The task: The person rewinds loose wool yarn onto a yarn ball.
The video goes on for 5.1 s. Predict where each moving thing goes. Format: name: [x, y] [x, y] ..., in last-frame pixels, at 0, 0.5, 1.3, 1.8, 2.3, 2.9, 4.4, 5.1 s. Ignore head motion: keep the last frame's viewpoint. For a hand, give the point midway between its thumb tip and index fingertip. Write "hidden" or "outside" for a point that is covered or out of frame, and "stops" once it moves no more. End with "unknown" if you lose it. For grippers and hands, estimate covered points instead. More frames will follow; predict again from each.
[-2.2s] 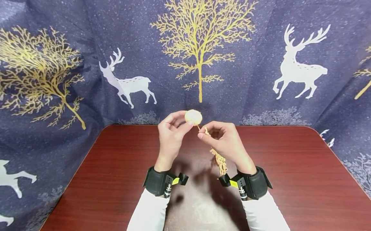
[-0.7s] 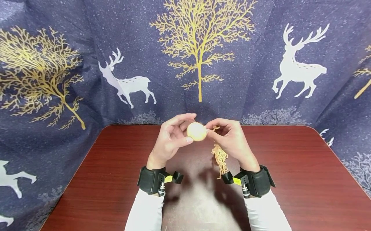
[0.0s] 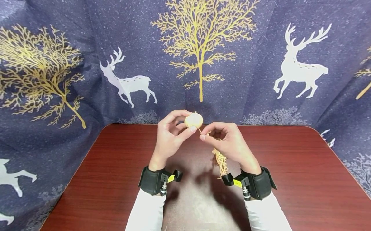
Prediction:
pale yellow yarn ball: [194, 121] [202, 134] [199, 128] [197, 123] [205, 143] [193, 118] [192, 115] [202, 139]
left hand: [192, 122] [203, 135] [196, 129] [196, 125] [204, 144] [188, 121] [189, 118] [202, 141]
right hand: [201, 136] [206, 132] [203, 133] [203, 134] [209, 131] [201, 133] [201, 136] [219, 122]

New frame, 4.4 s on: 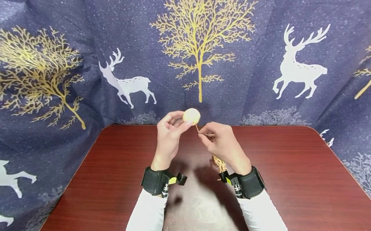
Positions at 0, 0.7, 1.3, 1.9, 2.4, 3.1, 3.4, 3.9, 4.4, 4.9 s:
pale yellow yarn ball: [191, 116] [201, 139] [202, 145] [189, 116] [199, 137] [204, 141] [190, 118] [193, 127] [204, 150] [204, 137]
loose tangled yellow yarn: [220, 164] [221, 157] [221, 157] [219, 163] [216, 161] [213, 168] [212, 168] [212, 169] [216, 167] [215, 166]
left hand: [187, 119] [201, 141] [199, 146] [187, 119] [199, 140] [199, 145] [186, 123] [192, 130] [203, 152] [199, 142]
right hand: [200, 136] [218, 123] [220, 117] [201, 141] [210, 131] [210, 127] [202, 136] [206, 134] [222, 119] [208, 128]

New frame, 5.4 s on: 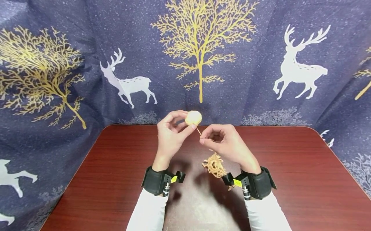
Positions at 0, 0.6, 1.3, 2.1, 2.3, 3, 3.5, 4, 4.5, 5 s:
pale yellow yarn ball: [194, 118] [205, 147] [196, 118] [206, 144] [209, 149] [192, 116] [196, 124] [207, 145] [204, 127] [190, 116]
loose tangled yellow yarn: [215, 166] [219, 164] [214, 164] [219, 165] [219, 165] [217, 164] [209, 160] [222, 154] [214, 166] [214, 167]
left hand: [191, 122] [203, 149] [192, 123] [204, 147] [206, 150] [189, 119] [195, 126] [205, 147] [199, 132] [187, 118]
right hand: [201, 141] [213, 130] [205, 134] [219, 123] [218, 122] [203, 135] [205, 134] [218, 122] [208, 128] [202, 136]

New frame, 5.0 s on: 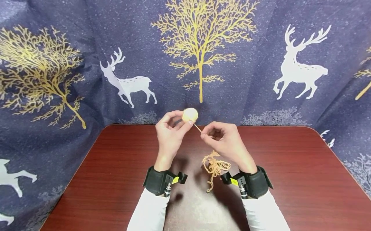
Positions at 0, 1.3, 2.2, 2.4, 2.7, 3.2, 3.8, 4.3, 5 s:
pale yellow yarn ball: [190, 116] [198, 125] [191, 118] [191, 118] [192, 118] [190, 118] [202, 135] [207, 139] [188, 112]
left hand: [187, 118] [195, 125] [190, 116] [188, 114] [188, 116] [190, 118] [203, 137] [204, 142] [185, 116]
right hand: [202, 136] [206, 131] [205, 131] [205, 131] [205, 131] [203, 132] [210, 129] [210, 128] [204, 133]

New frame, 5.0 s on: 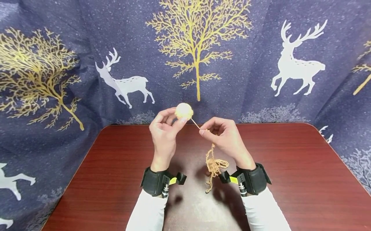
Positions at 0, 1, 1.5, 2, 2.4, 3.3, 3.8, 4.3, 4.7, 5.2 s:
pale yellow yarn ball: [184, 112] [204, 146] [194, 122] [192, 120] [203, 142] [184, 113] [197, 132] [207, 149] [191, 119] [187, 117]
left hand: [181, 115] [201, 148] [190, 125] [191, 122] [202, 144] [183, 116] [196, 134] [203, 150] [187, 122] [186, 119]
right hand: [200, 132] [211, 121] [200, 131] [201, 132] [208, 125] [199, 136] [210, 124] [210, 122] [201, 131] [199, 135]

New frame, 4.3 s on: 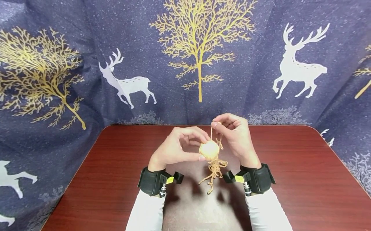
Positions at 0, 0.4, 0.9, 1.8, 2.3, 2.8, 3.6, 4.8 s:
pale yellow yarn ball: [209, 150] [194, 120] [189, 118] [207, 145] [189, 115] [191, 117] [210, 149] [187, 116]
loose tangled yellow yarn: [216, 167] [215, 167] [214, 167] [216, 167] [215, 166] [214, 167] [221, 159] [215, 165]
left hand: [205, 151] [189, 123] [188, 120] [203, 148] [186, 117] [189, 118] [207, 151] [186, 118]
right hand: [212, 123] [203, 132] [201, 135] [212, 123] [203, 133] [204, 133] [216, 123] [204, 136]

